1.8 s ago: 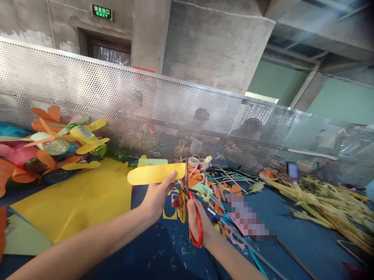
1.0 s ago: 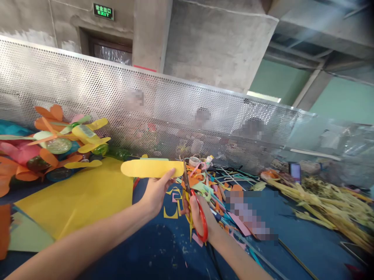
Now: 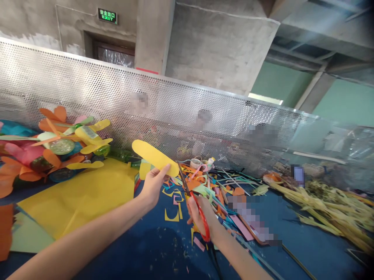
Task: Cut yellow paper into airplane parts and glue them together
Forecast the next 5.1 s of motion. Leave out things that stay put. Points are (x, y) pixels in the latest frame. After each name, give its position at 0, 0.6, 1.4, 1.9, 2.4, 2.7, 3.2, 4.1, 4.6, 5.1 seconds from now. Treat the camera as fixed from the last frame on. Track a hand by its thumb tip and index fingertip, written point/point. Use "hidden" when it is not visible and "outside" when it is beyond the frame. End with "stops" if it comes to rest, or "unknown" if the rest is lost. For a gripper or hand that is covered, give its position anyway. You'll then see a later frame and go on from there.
yellow paper wing with rounded ends: (155, 157) (156, 150) (162, 155) (166, 163) (165, 179) (167, 194) (168, 210) (166, 207) (171, 206) (174, 205)
scissors with red and yellow handles: (191, 201) (189, 200) (189, 202) (190, 202) (183, 192) stops
left hand: (170, 166)/(172, 166) (168, 164)/(170, 165) (174, 171)/(176, 171) (174, 171)/(177, 174) (170, 192)/(174, 194) (172, 205)/(175, 210) (165, 196)/(170, 198) (165, 197)/(169, 200) (170, 207)/(171, 216) (173, 215)/(174, 222)
right hand: (188, 195)/(187, 211) (181, 198)/(191, 213) (186, 196)/(185, 218) (182, 198)/(188, 214) (182, 190)/(185, 191) (180, 187)/(178, 189) (174, 219)/(172, 220) (176, 221)/(169, 222) (175, 221)/(177, 226) (178, 212)/(183, 220)

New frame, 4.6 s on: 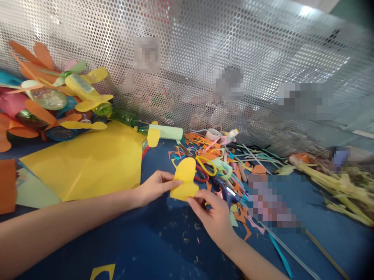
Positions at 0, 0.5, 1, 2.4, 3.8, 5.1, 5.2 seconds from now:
yellow paper wing with rounded ends: (185, 180) (188, 180) (190, 189) (195, 185) (193, 177) (190, 169) (190, 170)
left hand: (183, 183)/(184, 191) (187, 193)/(188, 199) (187, 196)/(188, 203) (187, 191)/(186, 200) (187, 188)/(190, 192) (185, 183)/(186, 176) (184, 183)/(185, 176)
right hand: (189, 198)/(190, 203) (193, 188)/(198, 197) (202, 182)/(202, 182) (210, 180)/(208, 183) (188, 193)/(187, 194) (196, 186)/(193, 192) (194, 187)/(191, 190)

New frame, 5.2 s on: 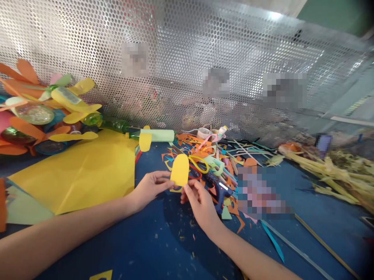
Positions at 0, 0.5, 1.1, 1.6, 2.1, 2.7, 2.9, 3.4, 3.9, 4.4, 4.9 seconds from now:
yellow paper wing with rounded ends: (180, 170) (183, 174) (184, 169) (176, 175) (174, 175) (184, 169) (179, 174) (174, 182) (170, 189) (173, 185) (174, 192)
left hand: (175, 183)/(176, 177) (177, 190)/(178, 183) (175, 185)/(179, 179) (171, 179)/(174, 175) (169, 175)/(171, 178) (168, 176)/(167, 180) (159, 162)/(169, 159) (169, 173)/(168, 176) (164, 165)/(171, 174) (172, 180)/(171, 177) (177, 190)/(180, 190)
right hand: (185, 185)/(183, 189) (180, 189)/(178, 183) (185, 185)/(182, 186) (180, 189)/(180, 193) (178, 190)/(181, 194) (187, 185)/(186, 189) (186, 186)/(184, 189) (190, 183)/(188, 185) (187, 184)/(186, 189) stops

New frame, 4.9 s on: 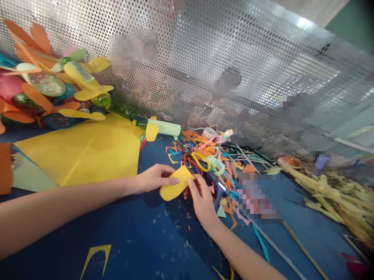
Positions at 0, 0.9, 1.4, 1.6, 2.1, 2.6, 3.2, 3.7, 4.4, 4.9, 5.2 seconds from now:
yellow paper wing with rounded ends: (176, 184) (172, 194) (171, 199) (172, 197) (172, 193) (171, 181) (168, 186) (182, 181) (173, 189) (171, 200) (170, 188)
left hand: (181, 181)/(182, 182) (180, 174)/(179, 175) (179, 183)/(179, 185) (180, 179)/(177, 180) (181, 175)/(178, 177) (177, 166)/(174, 172) (179, 170)/(168, 177) (180, 175)/(175, 180) (179, 171)/(180, 175) (180, 180)/(181, 181) (178, 168)/(176, 170)
right hand: (189, 178)/(188, 181) (186, 181)/(185, 188) (182, 184)/(182, 187) (184, 182)/(183, 186) (188, 180)/(188, 187) (191, 182)/(193, 176) (184, 187)/(183, 183) (197, 178)/(194, 172) (192, 180)/(187, 178) (186, 182)/(183, 188) (190, 174)/(188, 176)

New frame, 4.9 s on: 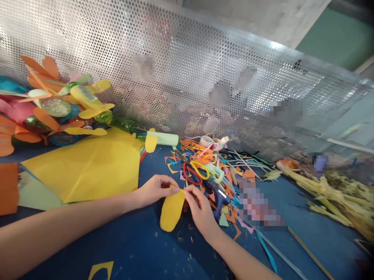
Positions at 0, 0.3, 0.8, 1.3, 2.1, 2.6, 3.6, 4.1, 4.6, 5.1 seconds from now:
yellow paper wing with rounded ends: (172, 210) (170, 198) (175, 190) (173, 168) (169, 159) stops
scissors with red and yellow handles: (194, 170) (194, 170) (192, 165) (201, 180) (193, 187) (193, 187) (192, 186) stops
left hand: (180, 189)/(181, 191) (177, 178)/(176, 180) (175, 174)/(177, 173) (169, 153)/(169, 154) (163, 144)/(164, 144) (164, 146)/(164, 145) (164, 146)/(165, 145) (164, 145)/(164, 144) stops
right hand: (185, 192)/(183, 198) (189, 183)/(187, 186) (197, 170)/(197, 167) (200, 180)/(192, 184) (189, 196)/(182, 191) (189, 194)/(186, 198) (185, 194)/(192, 202) (181, 196)/(195, 201) stops

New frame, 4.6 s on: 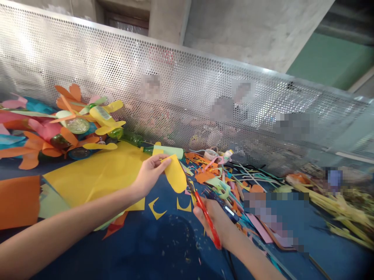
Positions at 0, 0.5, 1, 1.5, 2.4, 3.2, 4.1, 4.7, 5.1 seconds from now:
yellow paper wing with rounded ends: (175, 174) (175, 174) (178, 181) (179, 183) (179, 184) (174, 190) (182, 204) (185, 204) (179, 205)
scissors with red and yellow handles: (198, 200) (197, 200) (198, 201) (198, 201) (197, 201) (204, 186) (201, 180) stops
left hand: (171, 160)/(171, 159) (171, 160)/(170, 158) (175, 166)/(175, 164) (177, 169)/(176, 168) (177, 170)/(176, 169) (175, 176)/(174, 177) (184, 192)/(185, 200) (184, 198)/(187, 195) (183, 199)/(184, 199)
right hand: (189, 211)/(202, 217) (187, 210)/(201, 216) (195, 207)/(194, 220) (194, 206)/(193, 218) (191, 207)/(195, 218) (198, 180)/(202, 191) (192, 201)/(191, 203) (198, 195)/(197, 195) (193, 200)/(193, 197)

